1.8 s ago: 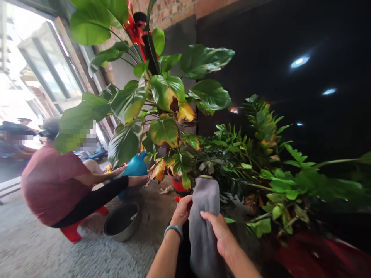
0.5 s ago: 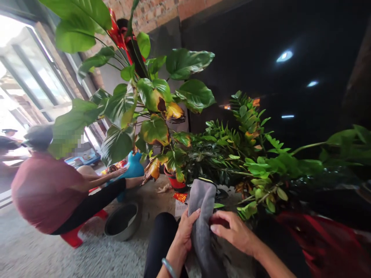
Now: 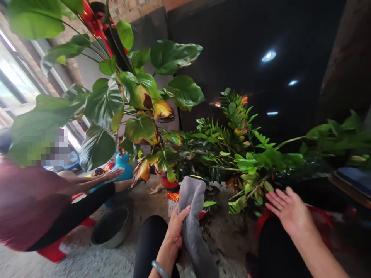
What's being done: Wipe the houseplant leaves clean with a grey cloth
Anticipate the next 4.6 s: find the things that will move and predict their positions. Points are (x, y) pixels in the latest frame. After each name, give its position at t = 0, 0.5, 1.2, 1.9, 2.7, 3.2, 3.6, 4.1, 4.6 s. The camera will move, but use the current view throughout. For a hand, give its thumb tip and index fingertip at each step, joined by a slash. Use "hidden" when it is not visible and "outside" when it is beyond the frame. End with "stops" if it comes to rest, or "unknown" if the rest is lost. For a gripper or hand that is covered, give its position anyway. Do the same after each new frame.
grey cloth: (194, 222) (190, 221) (217, 220) (221, 202) (215, 185) (210, 205) (211, 176) (212, 181) (205, 180)
left hand: (195, 204)/(190, 203) (192, 207)/(188, 204) (224, 207)/(221, 198) (224, 194)/(220, 185) (217, 175)/(212, 171) (215, 198)/(214, 191) (212, 169)/(209, 164) (213, 172)/(210, 169) (207, 171)/(203, 167)
right hand: (280, 186)/(274, 187) (242, 173)/(242, 176) (233, 177)/(233, 178) (234, 178)/(234, 179) (235, 176)/(236, 179) stops

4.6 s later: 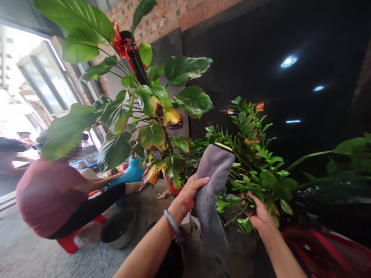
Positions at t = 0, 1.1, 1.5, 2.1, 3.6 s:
grey cloth: (211, 191) (199, 200) (196, 195) (195, 183) (205, 210)
left hand: (213, 181)/(210, 177) (203, 193)/(201, 189) (195, 185)/(196, 179) (195, 178)/(195, 173) (211, 201)/(209, 194)
right hand: (244, 193)/(249, 194) (246, 194)/(251, 193) (248, 192)/(254, 195) (252, 196)/(255, 193) (252, 199)/(256, 196)

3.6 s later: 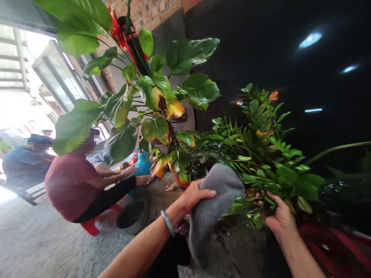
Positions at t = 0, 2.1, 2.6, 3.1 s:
grey cloth: (212, 205) (186, 223) (201, 225) (192, 227)
leafy green houseplant branch: (281, 185) (279, 188) (280, 186) (282, 195)
left hand: (219, 196)/(216, 188) (190, 204)/(188, 202) (202, 213)/(202, 209) (194, 221)/(194, 217)
right hand: (263, 194)/(267, 192) (261, 195)/(266, 192) (258, 193)/(261, 193) (266, 207)/(266, 208)

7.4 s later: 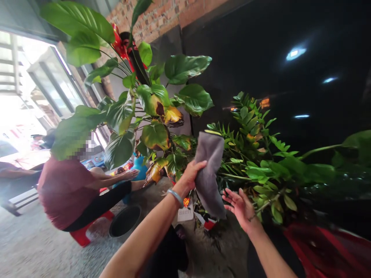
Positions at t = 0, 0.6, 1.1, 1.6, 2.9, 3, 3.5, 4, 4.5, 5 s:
grey cloth: (209, 171) (204, 192) (201, 186) (178, 181) (192, 228) (188, 220) (200, 227) (205, 208) (211, 188) (203, 184)
left hand: (210, 166)/(207, 164) (210, 185)/(207, 181) (204, 182)/(202, 177) (180, 176)/(178, 175) (193, 208)/(194, 214) (186, 203)/(187, 206) (198, 209)/(205, 213) (207, 189)/(207, 190) (214, 177)/(211, 178) (204, 171)/(203, 172)
right hand: (238, 187)/(227, 190) (241, 187)/(230, 190) (239, 188)/(229, 190) (238, 191)/(230, 191) (233, 195)/(229, 193) (236, 194)/(232, 193) (234, 195)/(230, 192) (231, 196)/(227, 193) (235, 192)/(231, 193) (235, 190)/(227, 192)

